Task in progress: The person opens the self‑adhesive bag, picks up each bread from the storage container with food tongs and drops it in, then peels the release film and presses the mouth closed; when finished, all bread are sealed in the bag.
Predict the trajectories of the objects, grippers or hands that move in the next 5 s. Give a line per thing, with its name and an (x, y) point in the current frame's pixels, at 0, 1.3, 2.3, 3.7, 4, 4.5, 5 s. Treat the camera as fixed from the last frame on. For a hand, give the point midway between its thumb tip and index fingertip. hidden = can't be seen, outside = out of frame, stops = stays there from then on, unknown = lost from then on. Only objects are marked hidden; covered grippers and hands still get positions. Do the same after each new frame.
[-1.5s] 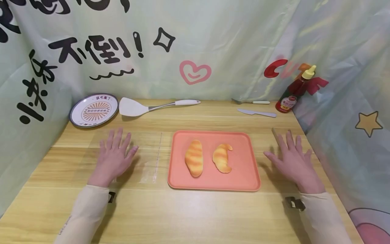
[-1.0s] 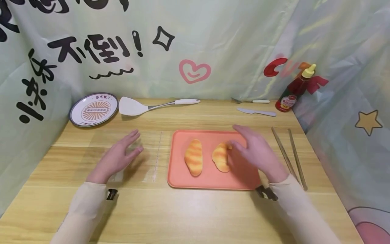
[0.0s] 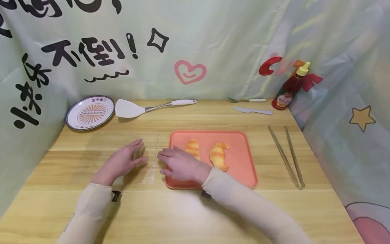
left hand: (147, 152) (149, 158) (144, 150) (138, 143) stops
right hand: (161, 164) (157, 174) (157, 174) (162, 169) (162, 168) (161, 169) (160, 170)

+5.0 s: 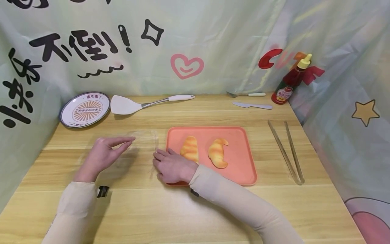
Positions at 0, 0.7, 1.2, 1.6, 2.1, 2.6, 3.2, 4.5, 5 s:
metal food tongs: (288, 152) (288, 152) (288, 152) (288, 152) (288, 152) (288, 152) (288, 152) (291, 140) (282, 137)
right hand: (157, 169) (158, 167) (169, 152) (196, 137) (241, 130) (284, 138) (294, 155) (305, 148) (294, 146)

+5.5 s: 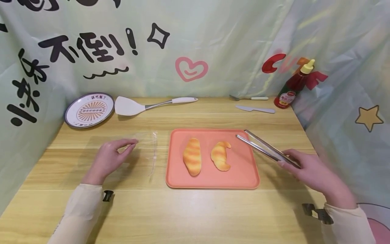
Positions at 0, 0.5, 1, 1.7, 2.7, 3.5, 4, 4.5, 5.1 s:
metal food tongs: (268, 150) (257, 160) (251, 163) (251, 162) (243, 145) (216, 141) (202, 143) (190, 145) (181, 144)
curved croissant: (220, 156) (220, 156) (220, 156) (220, 154) (209, 142) (182, 143) (170, 147) (160, 151) (152, 153)
right hand: (283, 159) (272, 172) (267, 175) (268, 172) (261, 151) (233, 142) (220, 142) (207, 142) (198, 143)

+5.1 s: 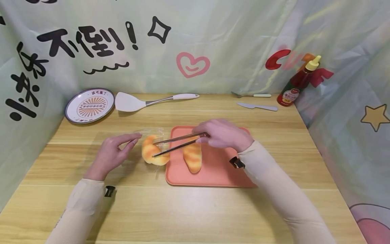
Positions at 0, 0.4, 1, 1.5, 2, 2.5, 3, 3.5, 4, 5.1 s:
metal food tongs: (181, 142) (176, 143) (169, 143) (164, 144) (160, 146) (156, 145) (153, 145) (154, 145) (167, 141) (203, 138)
curved croissant: (152, 151) (148, 153) (143, 153) (140, 154) (137, 156) (134, 154) stops
right hand: (199, 141) (194, 141) (187, 142) (183, 144) (175, 142) (171, 143) (167, 144) (172, 145) (186, 141) (221, 144)

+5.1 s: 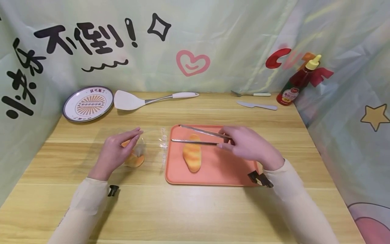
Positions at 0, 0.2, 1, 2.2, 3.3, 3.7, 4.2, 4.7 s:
metal food tongs: (203, 137) (210, 138) (233, 153) (226, 165) (233, 155) (231, 153) (221, 151) (209, 150)
oval striped bread roll: (192, 153) (192, 153) (192, 153) (192, 152) (197, 149) (193, 147) (182, 147) (171, 151)
right hand: (221, 143) (228, 145) (250, 163) (244, 173) (252, 162) (249, 158) (240, 153) (229, 149)

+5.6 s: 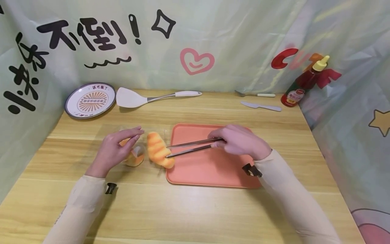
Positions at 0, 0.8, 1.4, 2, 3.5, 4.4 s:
metal food tongs: (197, 146) (188, 145) (185, 144) (182, 143) (173, 141) (169, 140)
oval striped bread roll: (159, 150) (152, 149) (150, 149) (148, 149) (142, 148) (138, 146)
right hand: (216, 146) (207, 144) (205, 143) (201, 143) (192, 141) (187, 140)

